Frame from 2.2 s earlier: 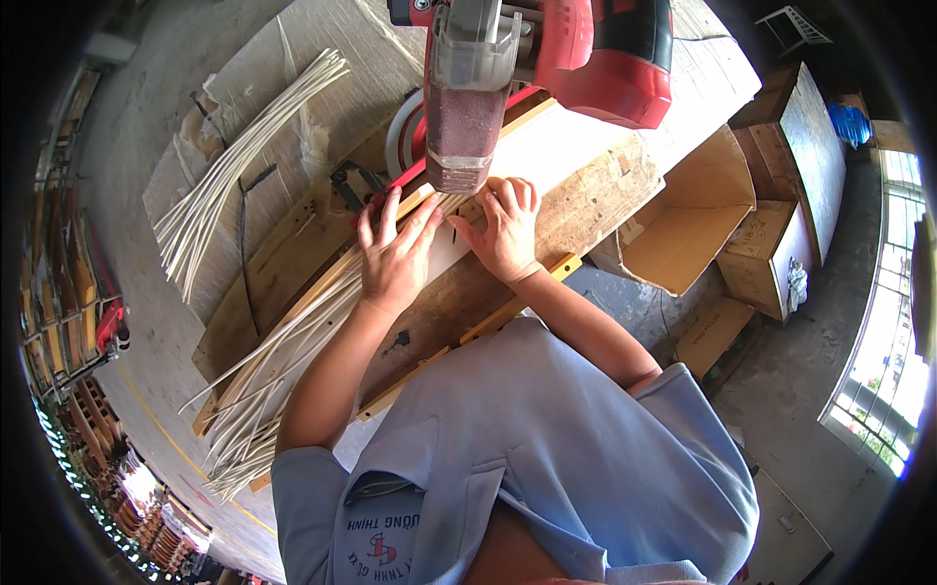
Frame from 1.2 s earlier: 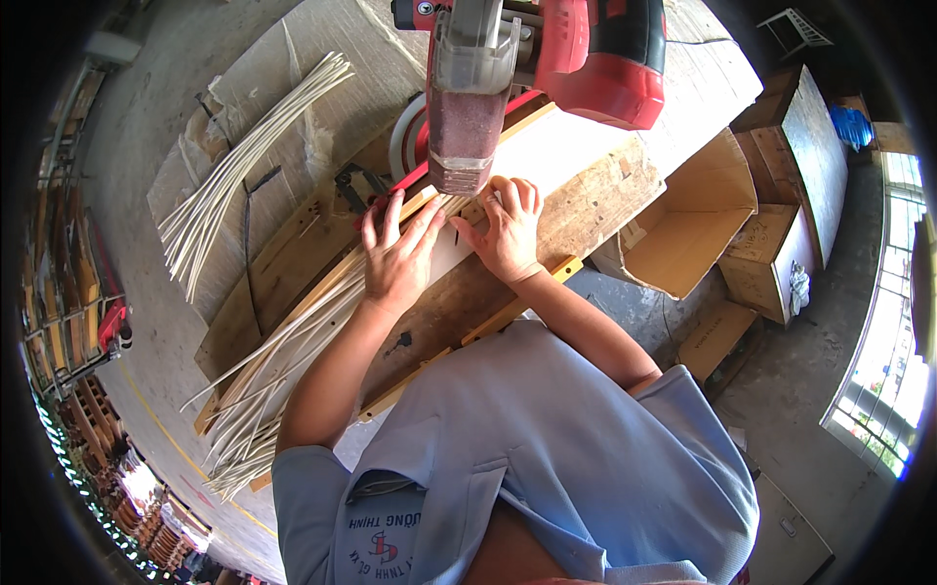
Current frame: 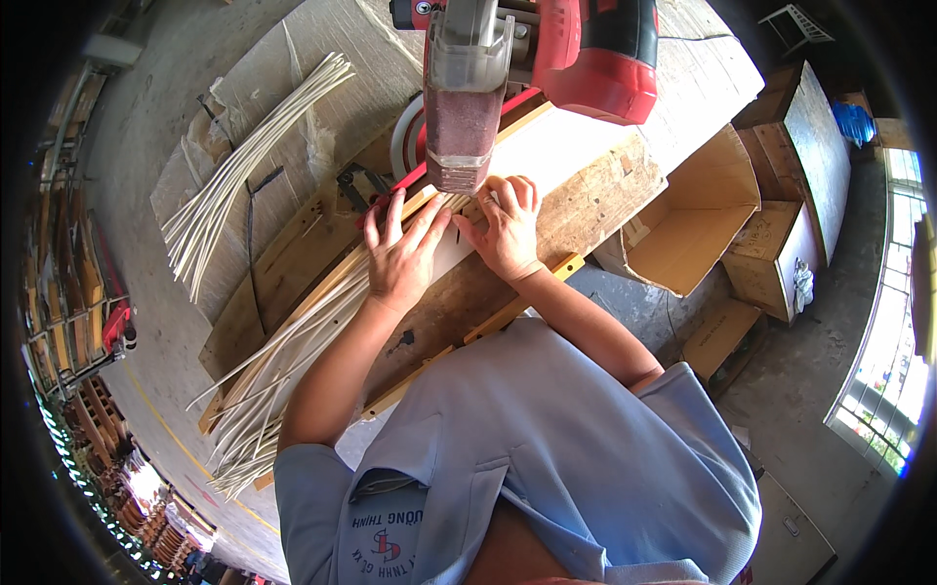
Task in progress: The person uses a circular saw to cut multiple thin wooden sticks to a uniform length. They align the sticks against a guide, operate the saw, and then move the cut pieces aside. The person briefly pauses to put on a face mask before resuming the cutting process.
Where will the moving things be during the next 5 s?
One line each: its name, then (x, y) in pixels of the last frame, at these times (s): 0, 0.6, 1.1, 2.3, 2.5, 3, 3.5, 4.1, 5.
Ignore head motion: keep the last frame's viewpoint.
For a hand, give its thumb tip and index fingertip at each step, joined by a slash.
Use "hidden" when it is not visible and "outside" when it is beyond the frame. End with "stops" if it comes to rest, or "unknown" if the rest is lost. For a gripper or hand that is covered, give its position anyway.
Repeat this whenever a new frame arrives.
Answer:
right hand: (459, 221)/(477, 190) (459, 219)/(477, 183) (458, 217)/(479, 184) (467, 181)/(473, 183) (464, 178)/(472, 180) (470, 180)/(479, 177) (447, 256)/(451, 200) (465, 209)/(454, 186) (473, 189)/(466, 178)

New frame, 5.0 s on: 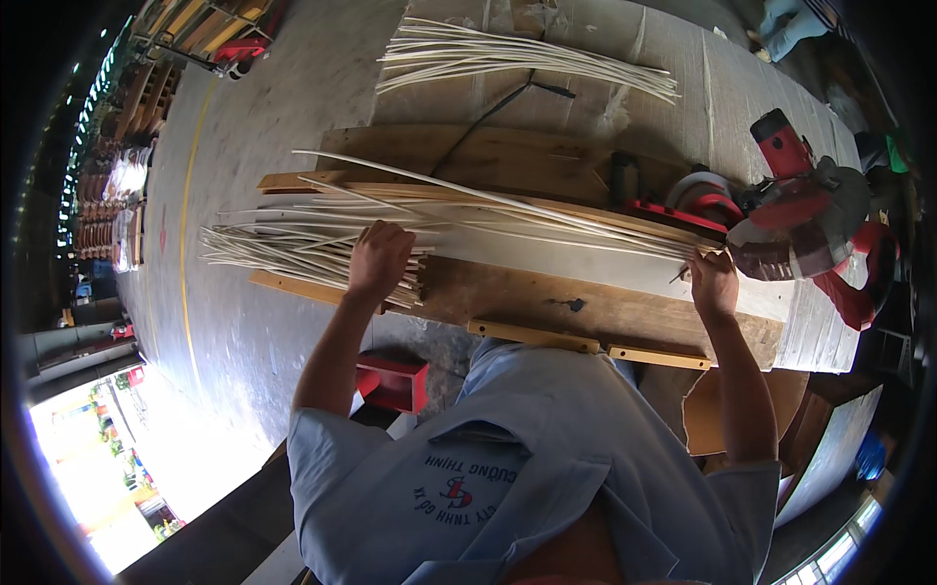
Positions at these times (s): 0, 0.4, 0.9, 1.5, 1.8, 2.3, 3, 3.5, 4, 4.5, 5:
bundle of thin wooden sticks: (520, 215) (521, 215) (516, 213) (520, 215) (520, 206) (517, 210) (565, 225) (559, 221) (565, 223) stops
single thin wooden stick: hidden hidden (541, 255) (521, 261) (520, 253) hidden hidden hidden hidden hidden hidden
left hand: (410, 244)/(413, 241) (390, 268)/(393, 261) (596, 269)/(609, 255) (589, 261)/(604, 254) (588, 259)/(605, 256) (580, 253)/(601, 248) (571, 237)/(600, 238) (588, 237)/(601, 236) (596, 239)/(607, 241) (619, 241)/(632, 234) (637, 257)/(654, 233)
right hand: (690, 260)/(693, 250) (690, 256)/(696, 261) (686, 256)/(689, 258) (683, 251)/(685, 263) (682, 255)/(684, 260) (662, 221)/(659, 220) (631, 218)/(643, 233) (639, 217)/(642, 226) (639, 213)/(642, 225) (635, 218)/(642, 226) (635, 209)/(640, 217)

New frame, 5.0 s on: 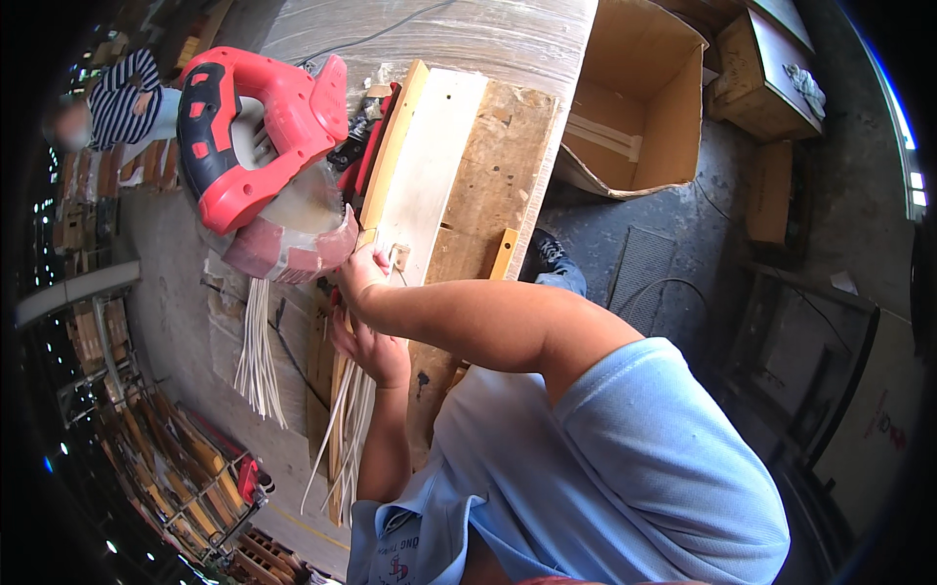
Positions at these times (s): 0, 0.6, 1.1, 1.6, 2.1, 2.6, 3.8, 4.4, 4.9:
left hand: (389, 307)/(362, 294) (391, 309)/(369, 293) (384, 307)/(377, 288) (393, 290)/(389, 265) (404, 286)/(393, 262) (407, 277)/(392, 255) (392, 286)/(385, 263) stops
right hand: (358, 283)/(368, 275) (367, 291)/(378, 281) (385, 285)/(392, 274) (407, 265)/(397, 246) (400, 252)/(426, 246) (400, 245)/(423, 235) (395, 249)/(419, 237) (380, 232)/(418, 233) (395, 233)/(413, 218)

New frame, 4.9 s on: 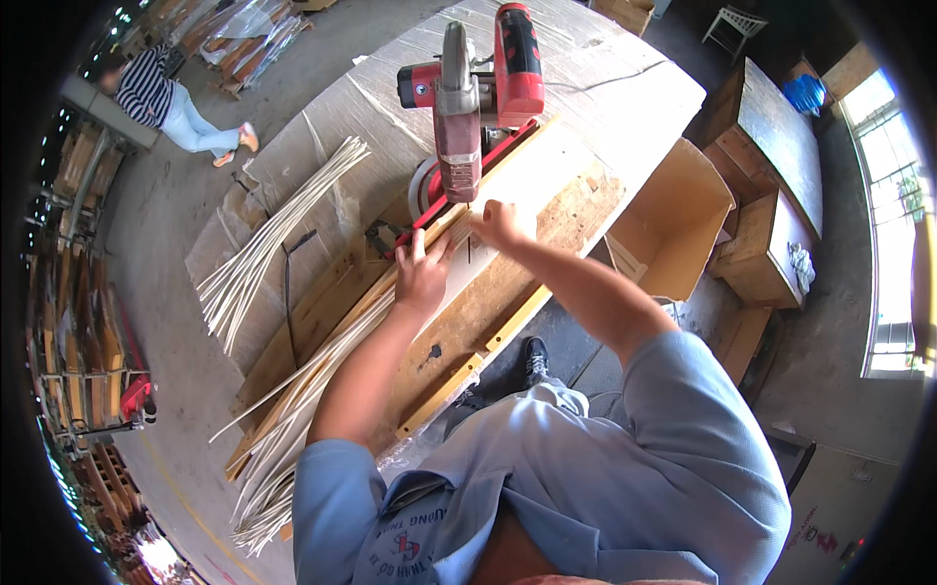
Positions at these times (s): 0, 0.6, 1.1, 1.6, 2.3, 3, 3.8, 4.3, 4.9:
red circular miter saw: (474, 97) (474, 97) (474, 97) (474, 97) (474, 97) (474, 97) (474, 97) (495, 95) (457, 98)
bundle of thin wooden sticks: (348, 333) (351, 340) (347, 333) (344, 338) (333, 357) (348, 339) (348, 346) (358, 326) (318, 366)
right hand: (458, 229)/(476, 226) (463, 257)/(464, 232) (464, 248)/(463, 218) (464, 249)/(462, 216) (468, 244)/(459, 214) (463, 229)/(471, 218) (454, 223)/(473, 232) (464, 19)/(484, 40) (478, 34)/(488, 33)

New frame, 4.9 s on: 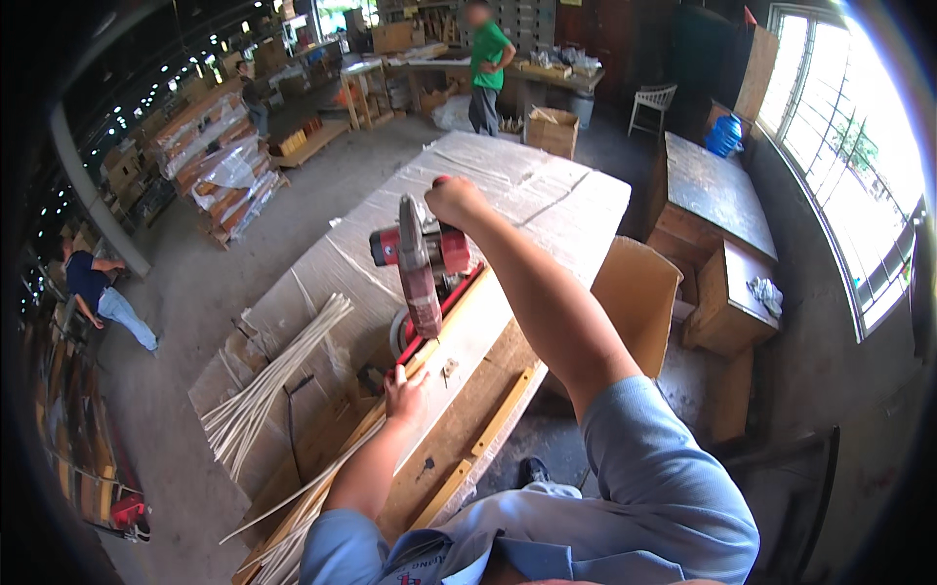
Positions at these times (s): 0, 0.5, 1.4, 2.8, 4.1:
red circular miter saw: (425, 252) (424, 251) (429, 263) (438, 281) (434, 292)
bundle of thin wooden sticks: (328, 480) (325, 484) (342, 454) (339, 459) (343, 463)
right hand: (434, 197)/(443, 194) (436, 196)/(450, 194) (426, 218)/(455, 207) (437, 270)/(467, 266) (450, 296)/(480, 290)

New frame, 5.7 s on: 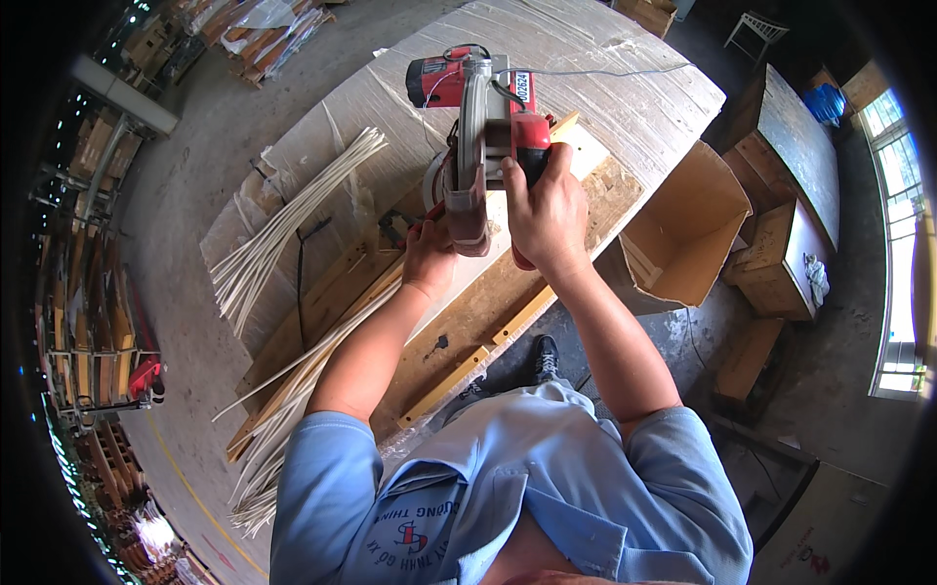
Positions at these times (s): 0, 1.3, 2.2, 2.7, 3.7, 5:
red circular miter saw: (485, 137) (484, 139) (486, 139) (476, 116) (479, 86) (479, 86)
bundle of thin wooden sticks: (344, 326) (343, 331) (342, 329) (337, 333) (337, 346) (238, 283)
left hand: (455, 248)/(461, 225) (460, 247)/(460, 224) (455, 243)/(467, 216) (453, 250)/(459, 235) (447, 249)/(457, 228) (273, 250)/(269, 245)
right hand: (508, 164)/(544, 162) (509, 183)/(546, 175) (509, 191)/(544, 182) (497, 51)/(542, 60) (458, 244)/(449, 257) (439, 336)/(438, 327)

